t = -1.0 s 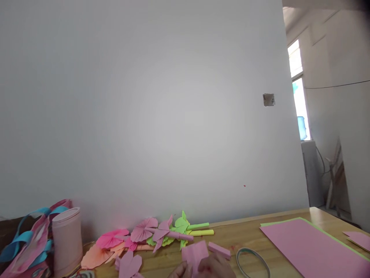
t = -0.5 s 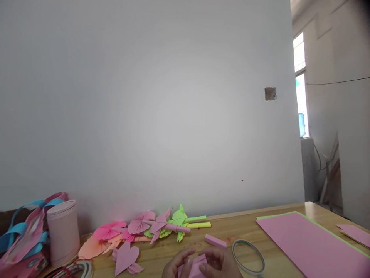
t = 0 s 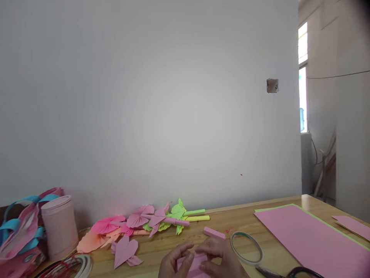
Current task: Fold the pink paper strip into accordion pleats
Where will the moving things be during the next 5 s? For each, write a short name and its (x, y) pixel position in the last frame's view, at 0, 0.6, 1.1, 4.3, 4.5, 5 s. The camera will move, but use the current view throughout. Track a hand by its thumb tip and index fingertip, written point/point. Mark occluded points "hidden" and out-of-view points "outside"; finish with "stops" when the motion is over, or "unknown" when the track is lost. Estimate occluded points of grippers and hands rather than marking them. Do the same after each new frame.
creased pink paper strip: (197, 266) (200, 272) (200, 276) (206, 273) stops
left hand: (193, 253)/(193, 245) (198, 262)/(196, 251) (198, 264)/(195, 255) (203, 260)/(204, 255) (201, 259)/(203, 253) (200, 258)/(203, 256)
right hand: (201, 265)/(195, 251) (207, 260)/(202, 247) (204, 259)/(199, 258) (203, 260)/(203, 256) (204, 258)/(205, 255) (206, 253)/(205, 257)

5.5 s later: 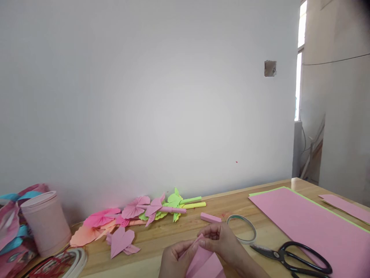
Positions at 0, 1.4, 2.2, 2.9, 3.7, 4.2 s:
creased pink paper strip: (203, 263) (206, 272) (213, 262) (190, 250) (198, 258) (203, 260)
left hand: (200, 243)/(203, 236) (202, 243)/(205, 237) (195, 240)/(200, 255) (192, 236)/(195, 246) (187, 236)/(192, 226) (198, 250)/(203, 237)
right hand: (199, 247)/(199, 238) (198, 244)/(200, 239) (206, 227)/(210, 234) (188, 263)/(190, 263) (199, 237)/(196, 244) (196, 239)/(200, 249)

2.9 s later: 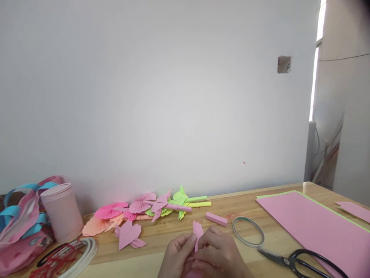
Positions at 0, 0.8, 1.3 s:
creased pink paper strip: (197, 249) (204, 258) (210, 259)
left hand: (199, 235)/(201, 245) (193, 234)/(198, 225) (204, 249)/(209, 236)
right hand: (195, 261)/(196, 261) (206, 237)/(203, 243) (203, 238)/(206, 248)

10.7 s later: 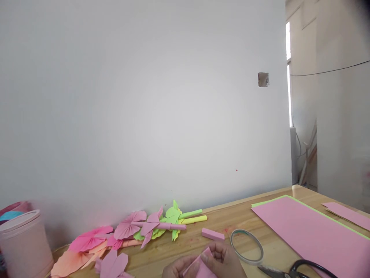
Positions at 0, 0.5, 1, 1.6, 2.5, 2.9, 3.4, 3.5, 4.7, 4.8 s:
creased pink paper strip: (202, 267) (203, 272) (203, 277) outside (202, 274) (202, 274) (204, 272) (204, 272) (202, 277) outside
right hand: (202, 253)/(204, 259) (200, 257)/(204, 263) (200, 253)/(202, 264) (199, 257)/(200, 259) (203, 250)/(208, 257) (206, 252)/(210, 260) (207, 246)/(212, 257) (206, 246)/(210, 258) (202, 263)/(201, 263) (204, 259)/(201, 261)

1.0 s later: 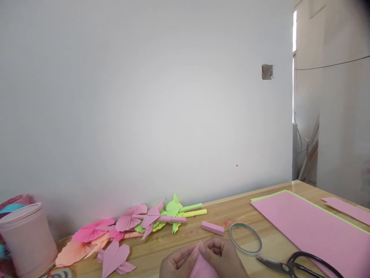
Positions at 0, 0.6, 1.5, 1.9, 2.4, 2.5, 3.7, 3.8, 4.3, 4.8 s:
creased pink paper strip: (202, 267) (203, 271) (201, 265) (202, 264) (203, 263) (203, 263) (202, 268) (201, 269) (192, 252) (200, 264)
left hand: (199, 251)/(200, 243) (201, 252)/(203, 246) (196, 249)/(191, 245) (191, 248)/(191, 245) (193, 251)/(192, 243) (193, 252)/(192, 244) (193, 251)/(195, 256) (194, 254)/(193, 250) (191, 245)/(195, 253) (197, 252)/(201, 246)
right hand: (199, 245)/(201, 256) (198, 249)/(200, 250) (202, 242)/(207, 249) (205, 244)/(209, 252) (206, 239)/(211, 249) (206, 239)/(209, 249) (201, 255)/(200, 255) (204, 251)/(200, 253) (198, 269)/(193, 256) (198, 257)/(196, 264)

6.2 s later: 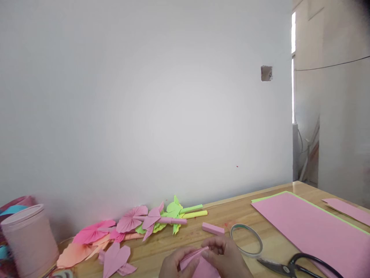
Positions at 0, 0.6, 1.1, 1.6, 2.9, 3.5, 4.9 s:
right hand: (201, 252)/(202, 246) (203, 255)/(202, 253) (202, 255)/(205, 250) (201, 248)/(204, 249) (205, 244)/(208, 249) (201, 250)/(204, 253) (202, 249)/(205, 255)

